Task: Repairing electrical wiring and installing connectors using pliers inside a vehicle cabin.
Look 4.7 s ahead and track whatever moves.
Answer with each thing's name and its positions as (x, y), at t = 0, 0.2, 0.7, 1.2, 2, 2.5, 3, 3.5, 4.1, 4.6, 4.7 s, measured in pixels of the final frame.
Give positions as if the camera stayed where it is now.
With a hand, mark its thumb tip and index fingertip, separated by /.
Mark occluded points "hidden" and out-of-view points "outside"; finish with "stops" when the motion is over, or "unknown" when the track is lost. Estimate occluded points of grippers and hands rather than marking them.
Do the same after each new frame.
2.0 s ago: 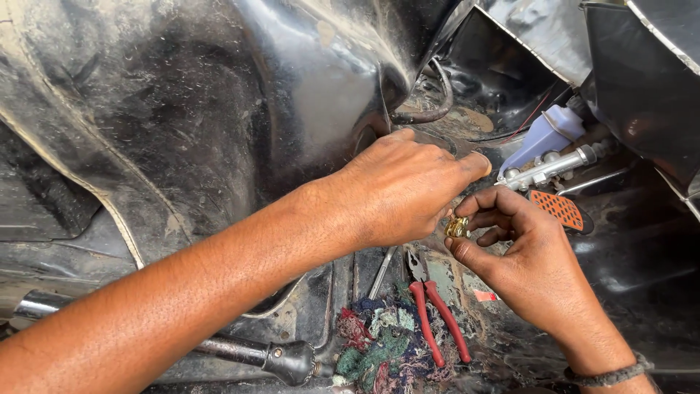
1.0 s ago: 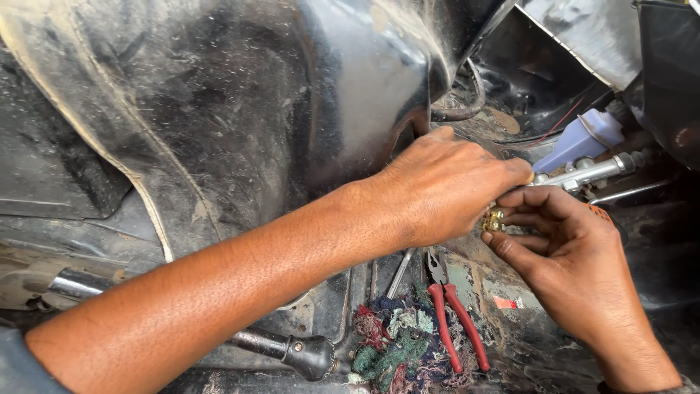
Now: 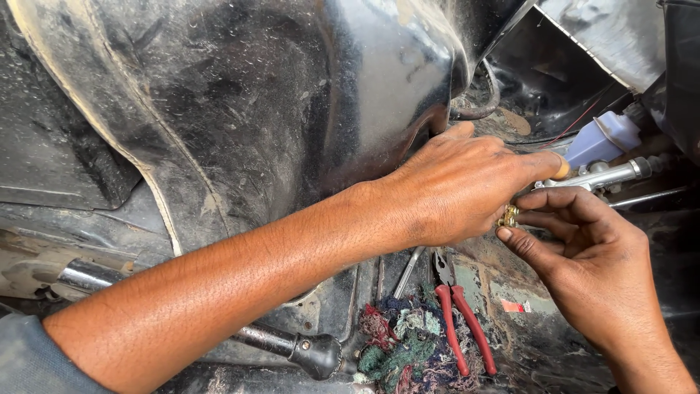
brass battery terminal clamp: (509, 217) (509, 216) (501, 213) (485, 217) (484, 214) (459, 220) (456, 225) (455, 222) (450, 211) stops
left hand: (500, 218)/(560, 167) (500, 204)/(557, 157) (488, 194)/(540, 163) (492, 206)/(527, 178) (459, 239)/(449, 207) (462, 216)/(431, 177) (457, 223)/(430, 172) (455, 223)/(426, 168) (448, 215)/(424, 166) stops
right hand: (511, 235)/(523, 205) (513, 234)/(525, 203) (510, 231)/(520, 207) (491, 231)/(506, 202) (480, 224)/(497, 197) (467, 237)/(471, 208) (451, 189)/(446, 168) (455, 190)/(451, 168) (463, 220)/(462, 203) (464, 217)/(469, 203) (467, 222)/(467, 199)

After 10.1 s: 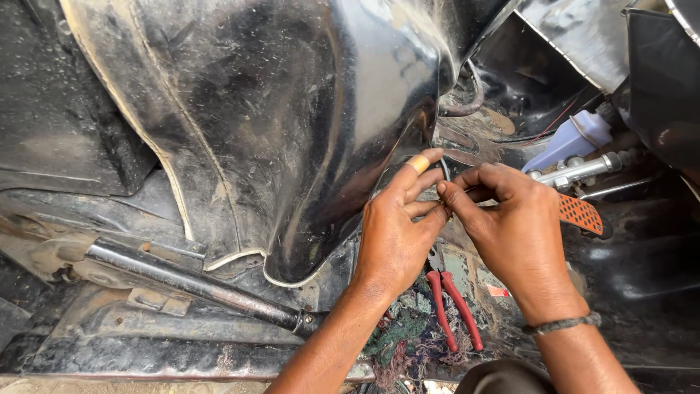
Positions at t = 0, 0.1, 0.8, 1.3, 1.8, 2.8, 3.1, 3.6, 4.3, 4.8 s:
brass battery terminal clamp: (442, 193) (443, 191) (454, 191) (462, 202) (465, 194) (471, 197) (469, 201) (474, 203) stops
black battery cable: (445, 169) (445, 169) (450, 162) (449, 158) (447, 159) (453, 161) (455, 161) (460, 163) stops
left hand: (449, 205)/(436, 147) (449, 202)/(434, 145) (450, 194)/(441, 142) (448, 165)/(438, 156) (456, 169)/(456, 166) (456, 167)/(438, 158) (463, 170)/(442, 165) (472, 179)/(446, 163) (470, 190)/(443, 157) (464, 191)/(440, 158)
right hand: (447, 191)/(458, 187) (449, 191)/(457, 182) (460, 198)/(452, 187) (467, 206)/(456, 191) (468, 207)/(470, 178) (473, 208)/(485, 173) (472, 210)/(475, 186) (482, 205)/(479, 190) (485, 206)/(485, 185) (484, 203)/(486, 184)

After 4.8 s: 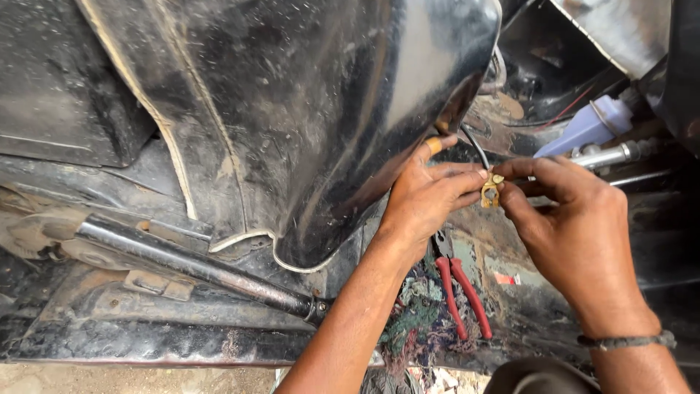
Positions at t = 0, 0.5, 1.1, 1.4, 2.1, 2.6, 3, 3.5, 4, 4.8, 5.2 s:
steel ring spanner: hidden hidden hidden hidden hidden hidden hidden (559, 188) (666, 216) (669, 286) (648, 229)
left hand: (481, 174)/(454, 138) (479, 174)/(453, 139) (479, 172)/(454, 136) (480, 172)/(453, 136) (483, 168)/(458, 135) (483, 169)/(461, 135) (486, 167)/(499, 144) (486, 163)/(501, 149) (483, 167)/(499, 152) (477, 161)/(497, 144) (475, 160)/(491, 145)
right hand: (504, 186)/(508, 166) (502, 188)/(505, 173) (496, 182)/(504, 170) (500, 184)/(503, 165) (520, 176)/(520, 154) (408, 253)/(411, 244) (462, 201)/(460, 187) (585, 148)/(562, 125) (511, 183)/(524, 186) (500, 179)/(517, 189) (499, 178)/(515, 185)

